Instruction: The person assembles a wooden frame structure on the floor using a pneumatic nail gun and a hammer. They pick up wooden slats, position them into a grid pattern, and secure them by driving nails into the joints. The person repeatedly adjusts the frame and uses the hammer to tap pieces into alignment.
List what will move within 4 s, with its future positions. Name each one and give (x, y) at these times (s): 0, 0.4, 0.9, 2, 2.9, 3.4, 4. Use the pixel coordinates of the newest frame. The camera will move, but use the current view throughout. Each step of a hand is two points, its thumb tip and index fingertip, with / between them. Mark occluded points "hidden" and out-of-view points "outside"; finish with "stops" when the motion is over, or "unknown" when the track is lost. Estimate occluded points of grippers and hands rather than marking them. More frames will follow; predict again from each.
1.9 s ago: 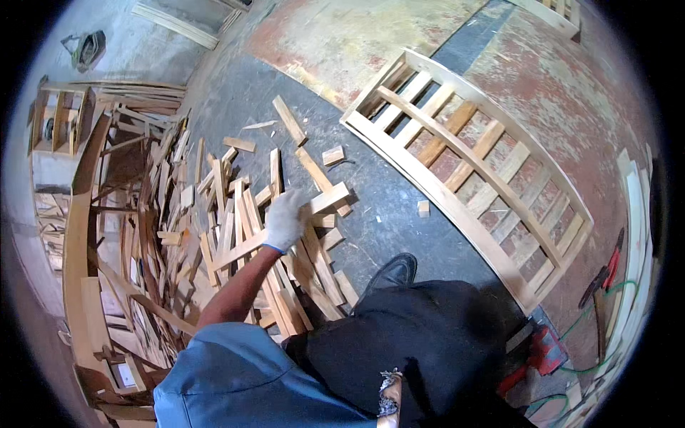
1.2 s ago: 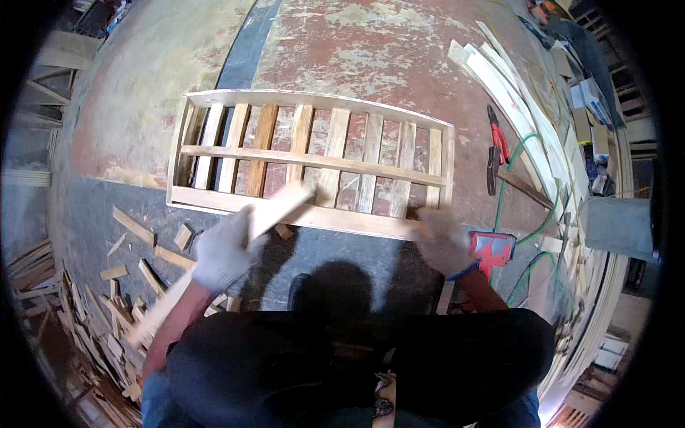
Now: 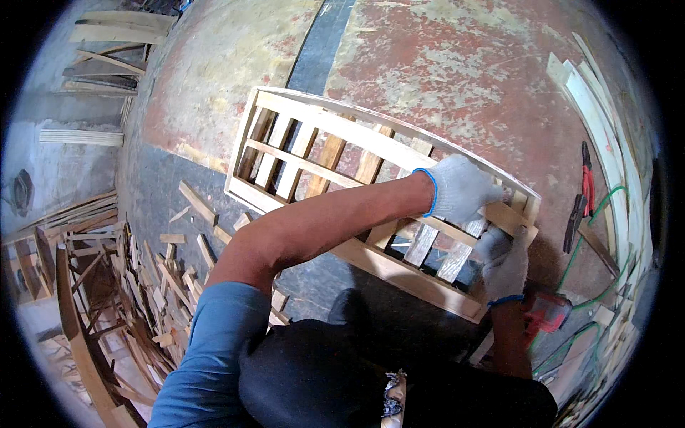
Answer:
long pale wooden slat: (390, 150) (386, 143) (426, 150) (417, 146) (415, 145) (410, 141) (413, 140)
claw hammer with wooden handle: (591, 240) (591, 240) (591, 240) (584, 233) (551, 255) (534, 249) (560, 257)
left hand: (477, 208)/(490, 196) (482, 210)/(507, 185) (475, 178)/(505, 163) (445, 168)/(483, 150) (459, 170)/(486, 149) (462, 170)/(490, 154) (466, 172)/(491, 150)
right hand: (522, 227)/(505, 221) (527, 223)/(506, 214) (512, 227)/(495, 227) (587, 235)/(591, 226) (532, 257)/(529, 274) (517, 259)/(513, 269) (537, 261)/(536, 280)

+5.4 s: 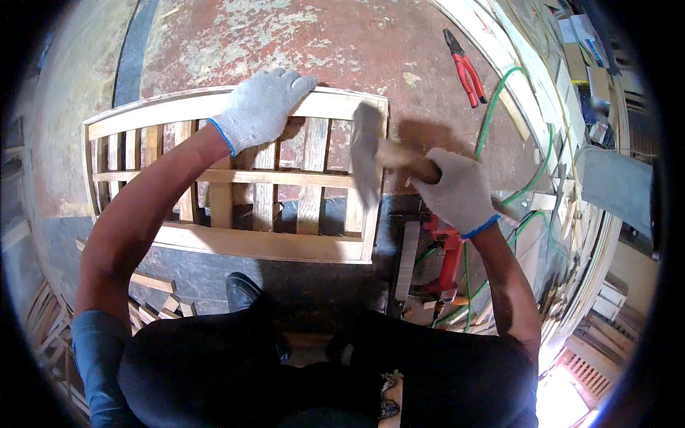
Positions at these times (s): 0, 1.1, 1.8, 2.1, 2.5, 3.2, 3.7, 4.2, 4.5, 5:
claw hammer with wooden handle: (405, 160) (445, 133) (427, 131) (489, 108) (485, 119) stops
red pneumatic nail gun: (442, 246) (442, 246) (442, 246) (442, 246) (447, 238) (471, 194) (468, 185) (459, 188) stops
left hand: (292, 110)/(309, 81) (299, 121)/(328, 85) (296, 119)/(326, 86) (297, 119)/(322, 75) (293, 121)/(313, 78) (282, 142)/(309, 94) stops
right hand: (420, 177)/(433, 170) (449, 165)/(456, 167) (436, 165)/(447, 168) (503, 141)/(514, 136) (444, 256)/(460, 247) (471, 214)/(460, 221) (470, 204)/(464, 216) (462, 199)/(451, 204) (460, 200)/(449, 208) (460, 202)/(441, 199)

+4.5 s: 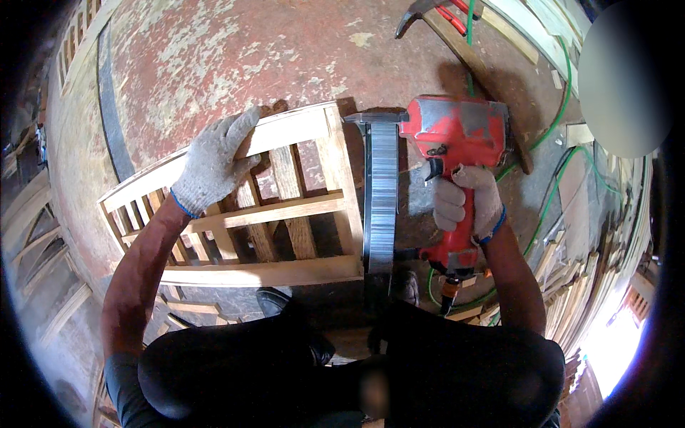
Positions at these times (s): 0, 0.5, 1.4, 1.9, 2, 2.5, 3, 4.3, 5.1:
long pale wooden slat: (189, 160) (188, 163) (177, 164) (178, 186) (174, 176) (177, 162) (185, 173) (189, 181) (192, 215)
slatted wooden frame: (233, 215) (233, 215) (206, 217) (221, 220) (219, 216) (189, 202) (168, 173) (189, 111) (203, 134)
red pneumatic nail gun: (442, 163) (443, 166) (418, 210) (418, 210) (418, 210) (418, 210) (418, 210) (443, 172) (448, 166)
left hand: (251, 159)/(255, 109) (250, 159)/(255, 106) (257, 284)/(267, 277) (221, 283)/(237, 263) (218, 282)/(231, 267) (127, 253)/(136, 250) (107, 257)/(111, 248) (286, 122)/(269, 98) (287, 202)/(272, 154)
right hand: (463, 168)/(453, 180) (465, 170)/(440, 171) (344, 120)/(328, 85) (333, 147)/(346, 140) (333, 147)/(354, 137) (307, 257)/(318, 247) (299, 233)/(305, 237) (432, 185)/(439, 180) (512, 150)/(522, 141)

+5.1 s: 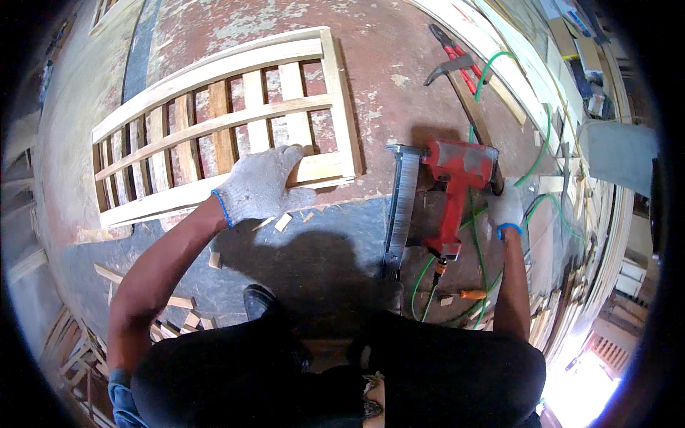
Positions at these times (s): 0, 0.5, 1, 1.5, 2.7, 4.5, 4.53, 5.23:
long pale wooden slat: (209, 189) (202, 190) (186, 194) (185, 196) (197, 198) (185, 208) stops
claw hammer with wooden handle: (470, 105) (470, 105) (470, 105) (470, 105) (471, 106) (394, 142) (399, 139) (253, 155)
left hand: (311, 196)/(305, 152) (321, 194)/(300, 153) (289, 195)/(264, 168) (291, 202)/(267, 173) (271, 207)/(257, 167) (287, 216)/(272, 187) (288, 214)/(274, 186) (293, 208)/(281, 181)
right hand: (491, 192)/(499, 185) (459, 154)/(462, 138) (303, 176)/(315, 165) (314, 172)/(320, 163) (492, 181)/(502, 179) (499, 263)/(483, 202) (511, 260)/(500, 199) (116, 297)/(127, 239)

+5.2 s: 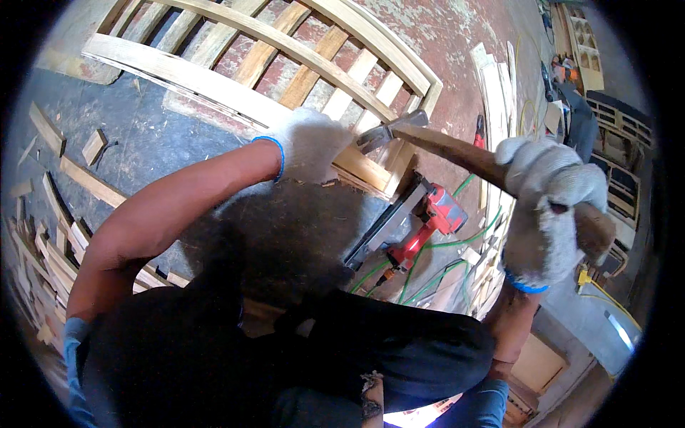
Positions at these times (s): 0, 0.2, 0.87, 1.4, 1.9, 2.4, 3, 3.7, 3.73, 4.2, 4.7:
long pale wooden slat: (227, 91) (232, 91) (236, 92) (234, 93) (239, 91) (239, 94) (240, 96) (248, 98) (248, 98) (248, 99) (241, 92)
claw hammer with wooden handle: (447, 148) (427, 142) (422, 167) (522, 184) (557, 254) (447, 219) (532, 222) (521, 230) (514, 227) (454, 195) (553, 248)
left hand: (340, 174)/(343, 144) (338, 175)/(342, 139) (341, 174)/(340, 147) (335, 174)/(335, 148) (340, 175)/(332, 145) (340, 175)/(337, 145) (339, 178)/(333, 145) (335, 157)/(330, 141) (334, 157)/(329, 142) (329, 158)/(324, 142) (339, 173)/(334, 144)
right hand: (556, 239)/(553, 212) (441, 288)/(453, 252) (340, 344)/(355, 307) (536, 237)/(552, 216) (501, 296)/(538, 278) (346, 341)/(349, 320) (438, 299)/(452, 270) (371, 314)/(378, 250) (366, 309)/(372, 248) (292, 270)/(299, 233) (439, 296)/(471, 240)

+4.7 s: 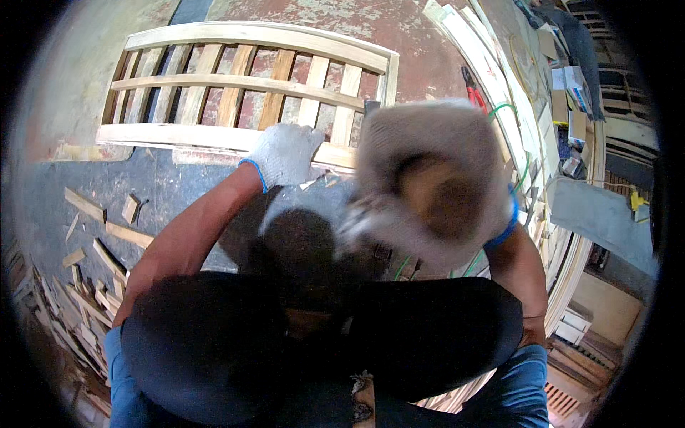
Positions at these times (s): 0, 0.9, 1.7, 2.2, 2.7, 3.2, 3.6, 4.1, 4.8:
long pale wooden slat: (219, 137) (228, 137) (231, 136) (232, 138) (232, 140) (228, 139) (235, 142) (240, 140) (234, 136)
claw hammer with wooden handle: (372, 116) (414, 152) (436, 163) (444, 174) (428, 141) (408, 138) (422, 140) (480, 191) (451, 166)
left hand: (323, 170)/(312, 148) (325, 173)/(309, 140) (325, 170)/(309, 138) (326, 174)/(314, 137) (333, 173)/(324, 144) (333, 175)/(322, 146) (333, 175)/(324, 143) stops
right hand: (358, 230)/(348, 163) (432, 146)/(445, 146) (470, 138)/(476, 143) (514, 227)/(516, 204) (543, 258)/(538, 208) (546, 235)/(528, 198) (544, 224)/(525, 188) (473, 177)/(471, 157) (399, 127)/(417, 133)

